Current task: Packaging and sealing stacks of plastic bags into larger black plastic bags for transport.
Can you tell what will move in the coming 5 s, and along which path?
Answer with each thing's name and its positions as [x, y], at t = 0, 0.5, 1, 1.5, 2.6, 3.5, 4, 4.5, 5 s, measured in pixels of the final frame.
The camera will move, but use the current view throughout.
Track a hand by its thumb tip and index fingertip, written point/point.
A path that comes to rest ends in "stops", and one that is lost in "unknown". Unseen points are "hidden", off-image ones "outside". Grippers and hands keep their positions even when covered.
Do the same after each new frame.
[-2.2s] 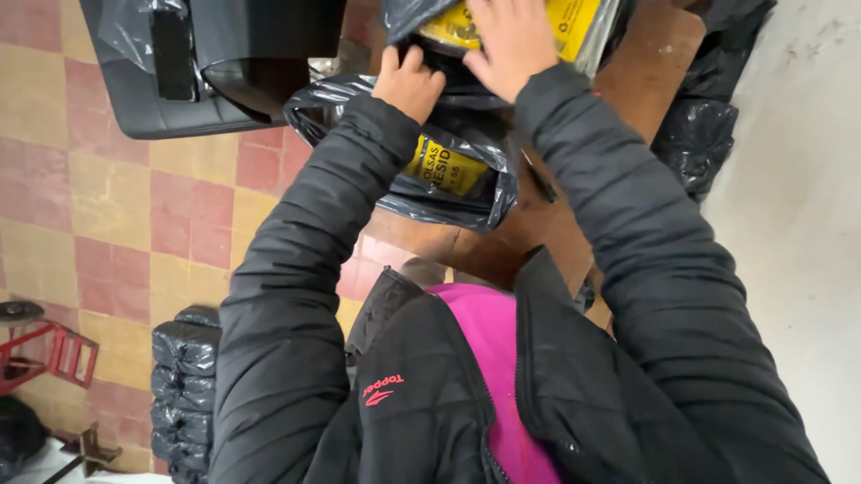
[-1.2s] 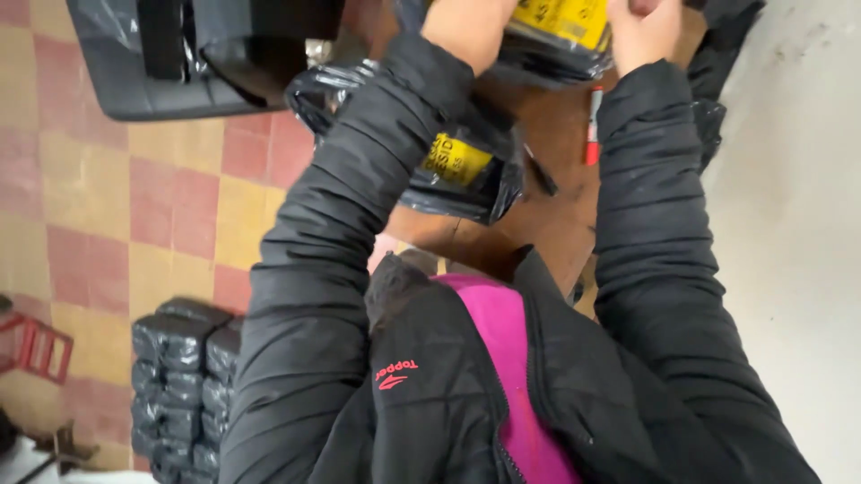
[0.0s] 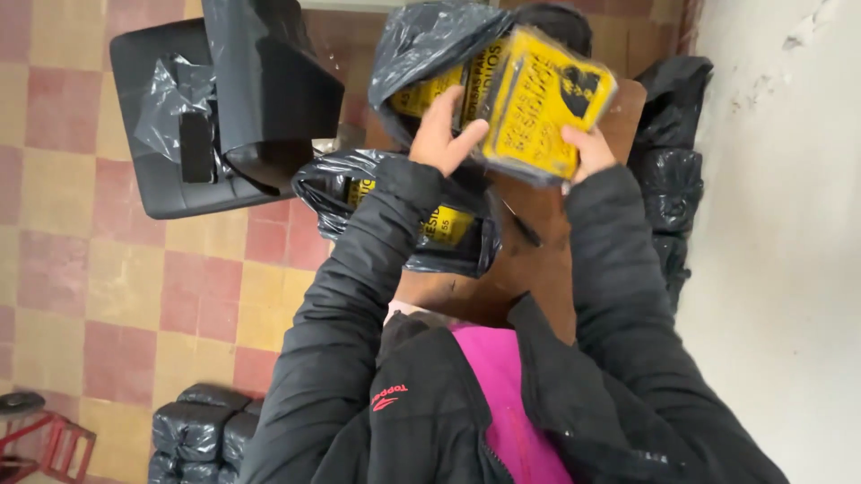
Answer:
stack of yellow-labelled bag packets: [545, 105] [534, 241] [560, 226] [556, 231] [559, 226] [569, 206] [567, 203] [540, 213] [564, 199]
left hand: [482, 130]/[460, 91] [477, 310]/[479, 236] [415, 295]/[410, 282] [400, 325]/[404, 320] [416, 328]/[402, 270] [441, 297]/[435, 286] [442, 306]/[439, 274] [440, 293]/[443, 270] [448, 290]/[447, 270]
right hand: [558, 135]/[552, 111] [530, 245]/[507, 227] [537, 229]/[513, 196] [543, 264]/[528, 214] [513, 250]/[516, 212] [549, 246]/[528, 194] [542, 230]/[528, 193] [466, 239]/[474, 223] [545, 233]/[552, 211]

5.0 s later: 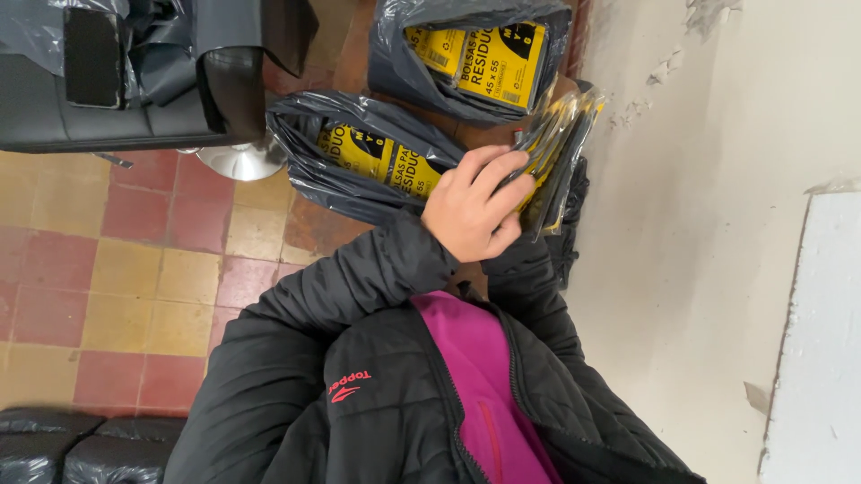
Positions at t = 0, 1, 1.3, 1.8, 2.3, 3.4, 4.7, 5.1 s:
stack of yellow-labelled bag packets: [554, 159] [559, 153] [558, 194] [570, 214] [560, 205] [520, 190] [459, 284] [443, 292]
left hand: [515, 215]/[524, 191] [537, 233]/[529, 220] [516, 99]/[518, 91] [484, 101]/[515, 73] [488, 106]/[498, 95] [497, 242]/[500, 203] [444, 279]/[465, 247] [394, 255]/[416, 271]
right hand: [526, 192]/[539, 171] [543, 191]/[524, 163] [550, 204]/[531, 176] [562, 240]/[543, 213] [562, 229]/[540, 202] [503, 204]/[477, 194] [437, 264]/[412, 191] [456, 298]/[425, 289]

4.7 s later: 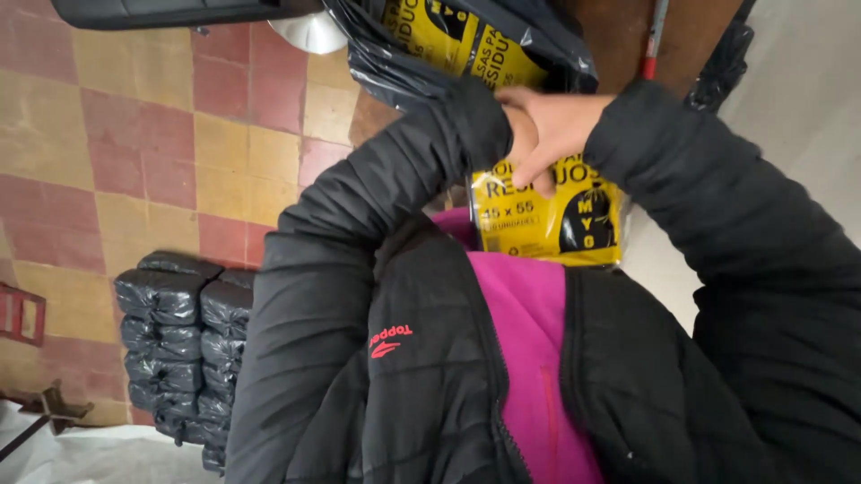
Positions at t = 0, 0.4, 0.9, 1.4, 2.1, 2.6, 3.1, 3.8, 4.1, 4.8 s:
small black plastic packing bag: [460, 43] [460, 43] [476, 57] [464, 42] [464, 29] [451, 34] stops
stack of yellow-labelled bag packets: [546, 208] [525, 213] [483, 82] [448, 43] [424, 31] stops
stack of yellow-labelled bag packets: hidden hidden hidden hidden hidden outside outside [658, 76] [666, 119] [681, 144]
left hand: [528, 195]/[560, 156] [473, 162]/[497, 181] [408, 82]/[402, 63] outside outside outside outside [632, 71]/[635, 17] [655, 133]/[678, 55] [643, 212]/[608, 171]
right hand: [523, 180]/[504, 82] [539, 218]/[504, 201] [507, 83]/[487, 68] [453, 47]/[446, 35] [441, 44]/[467, 25] outside outside [675, 98]/[630, 63] [635, 107]/[609, 69] [646, 116]/[634, 85]

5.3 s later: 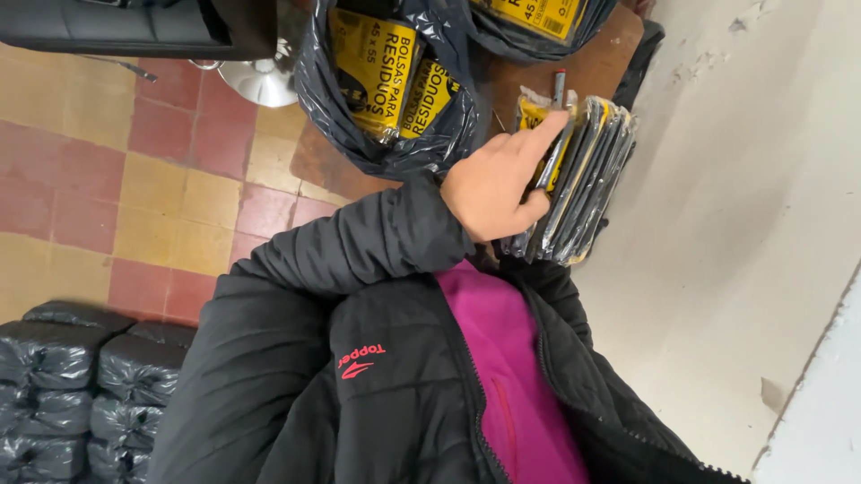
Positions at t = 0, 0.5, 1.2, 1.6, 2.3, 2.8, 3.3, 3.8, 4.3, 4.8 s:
stack of yellow-labelled bag packets: [568, 181] [578, 182] [575, 175] [572, 180] [575, 185] [567, 182] [562, 176] [561, 175] [552, 166] [564, 167]
left hand: [543, 197]/[557, 113] [545, 195]/[559, 117] [552, 198]/[542, 157] [545, 184]/[565, 158] [567, 223]/[543, 181] [544, 192]/[546, 163] [521, 183]/[560, 147] [554, 180]/[543, 168] [528, 175]/[542, 147] [550, 180]/[558, 155]
right hand: [563, 183]/[565, 153] [565, 190]/[572, 165] [568, 188]/[567, 160] [553, 186]/[543, 160] [542, 183]/[541, 158] [555, 202]/[553, 175] [549, 182]/[548, 153] [552, 174]/[555, 147] [546, 161]/[557, 137] [550, 172]/[565, 153]

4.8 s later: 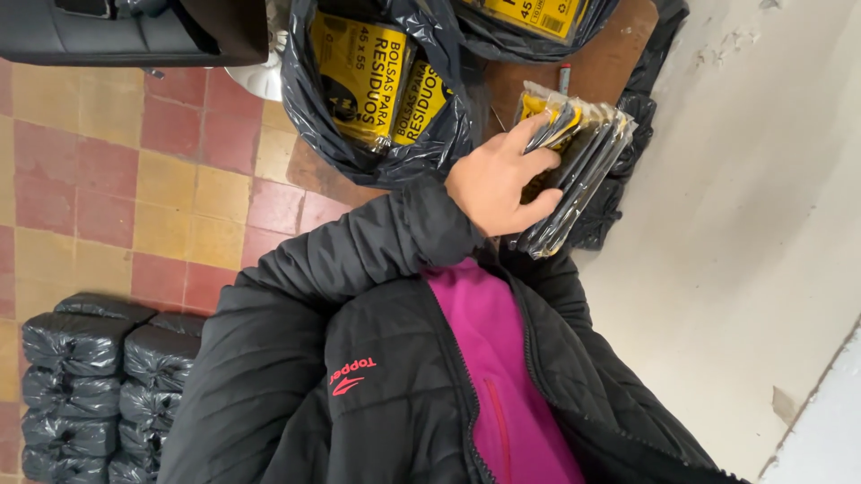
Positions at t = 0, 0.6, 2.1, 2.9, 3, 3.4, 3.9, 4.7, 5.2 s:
small black plastic packing bag: [381, 85] [381, 85] [381, 85] [381, 85] [381, 85] [381, 85] [381, 85] [401, 120] [405, 138]
stack of yellow-labelled bag packets: [568, 167] [561, 168] [535, 154] [487, 174] [483, 162] [440, 208] [412, 172] [428, 136] [427, 146]
left hand: [546, 188]/[554, 162] [531, 194]/[549, 176] [524, 179]/[530, 134] [406, 187]/[426, 173] [404, 188]/[423, 170] [390, 196]/[422, 178] [424, 126]/[417, 131] [426, 229]/[421, 225] [438, 229]/[441, 226]
right hand: [557, 167]/[572, 146] [566, 170]/[575, 142] [551, 144]/[534, 114] [510, 193]/[503, 157] [499, 188]/[500, 152] [513, 197]/[510, 155] [446, 188]/[420, 156] [434, 150]/[442, 132] [479, 139]/[490, 119]

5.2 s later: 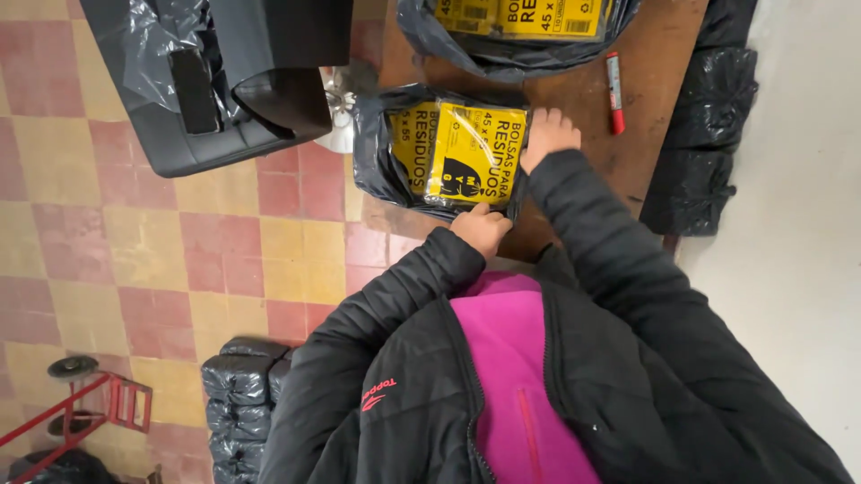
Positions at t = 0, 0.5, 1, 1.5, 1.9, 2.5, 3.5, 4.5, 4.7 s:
small black plastic packing bag: [441, 153] [443, 155] [448, 153] [429, 136] [439, 132] [423, 126] stops
stack of yellow-labelled bag packets: [476, 155] [481, 152] [489, 150] [489, 125] stops
left hand: [499, 233]/[502, 230] [497, 168]/[505, 151] [503, 184]/[515, 136] [340, 150]/[336, 150] [326, 109]/[323, 101] [478, 107]/[469, 99] [542, 19]/outside [544, 23]/outside [546, 11]/outside
right hand: [528, 135]/[535, 113] [539, 139]/[553, 126] [552, 119]/[563, 132] [539, 195]/[549, 154] [565, 161]/[578, 150] [551, 58]/[555, 58] outside outside outside

